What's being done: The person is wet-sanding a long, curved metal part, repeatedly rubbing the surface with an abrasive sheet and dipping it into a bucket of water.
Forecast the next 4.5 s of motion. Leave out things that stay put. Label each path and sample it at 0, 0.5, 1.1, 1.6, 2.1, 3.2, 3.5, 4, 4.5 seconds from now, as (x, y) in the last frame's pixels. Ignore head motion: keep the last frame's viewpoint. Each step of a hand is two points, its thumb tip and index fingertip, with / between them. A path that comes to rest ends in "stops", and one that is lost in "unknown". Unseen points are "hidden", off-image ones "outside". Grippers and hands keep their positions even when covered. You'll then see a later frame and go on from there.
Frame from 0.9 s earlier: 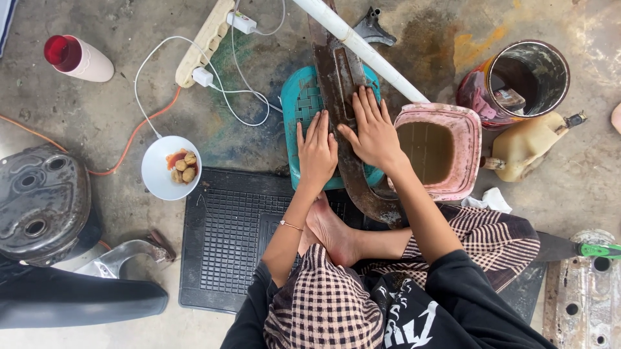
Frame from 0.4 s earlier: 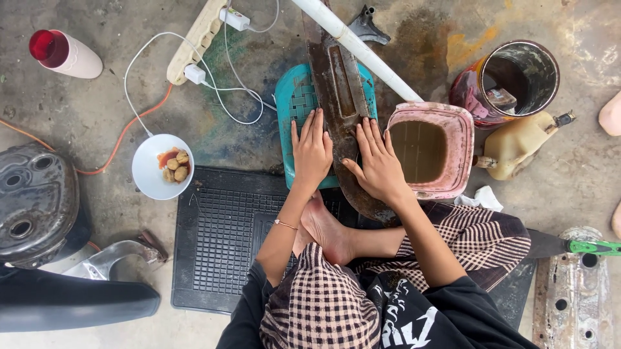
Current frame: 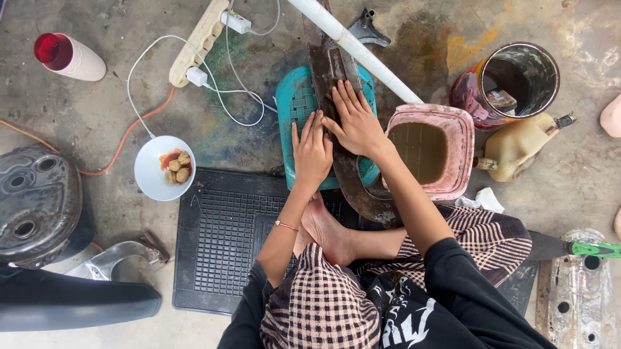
small abrasive sheet: (349, 102) (354, 144) (352, 98) (356, 127) (357, 129) (355, 136) (345, 87) (355, 155) (349, 96)
right hand: (321, 121)/(332, 89) (330, 164)/(336, 132) (327, 115)/(336, 84) (331, 148)/(339, 114) (331, 151)/(340, 118) (328, 157)/(336, 125) (319, 101)/(330, 71) (332, 179)/(338, 145) (323, 114)/(333, 82)

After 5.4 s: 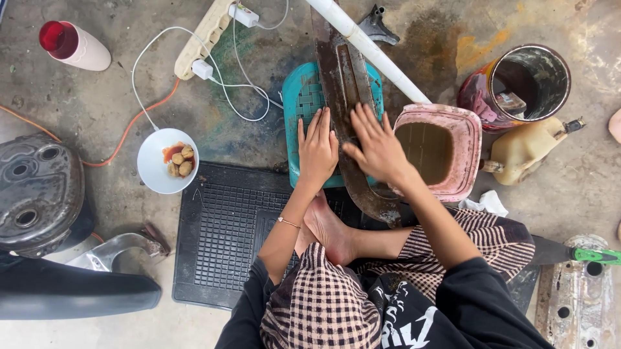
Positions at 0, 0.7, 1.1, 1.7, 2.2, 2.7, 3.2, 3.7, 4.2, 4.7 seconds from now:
small abrasive sheet: (367, 127) (363, 125) (364, 131) (357, 107) (364, 152) (358, 91) (364, 155) (366, 94) (362, 154) (369, 92)
right hand: (340, 147)/(350, 113) (336, 146)/(347, 111) (337, 151)/(349, 117) (330, 125)/(341, 93) (338, 172)/(348, 140) (331, 107)/(342, 76) (338, 177)/(347, 142) (336, 109)/(352, 78) (337, 177)/(345, 141) (342, 107)/(355, 77)

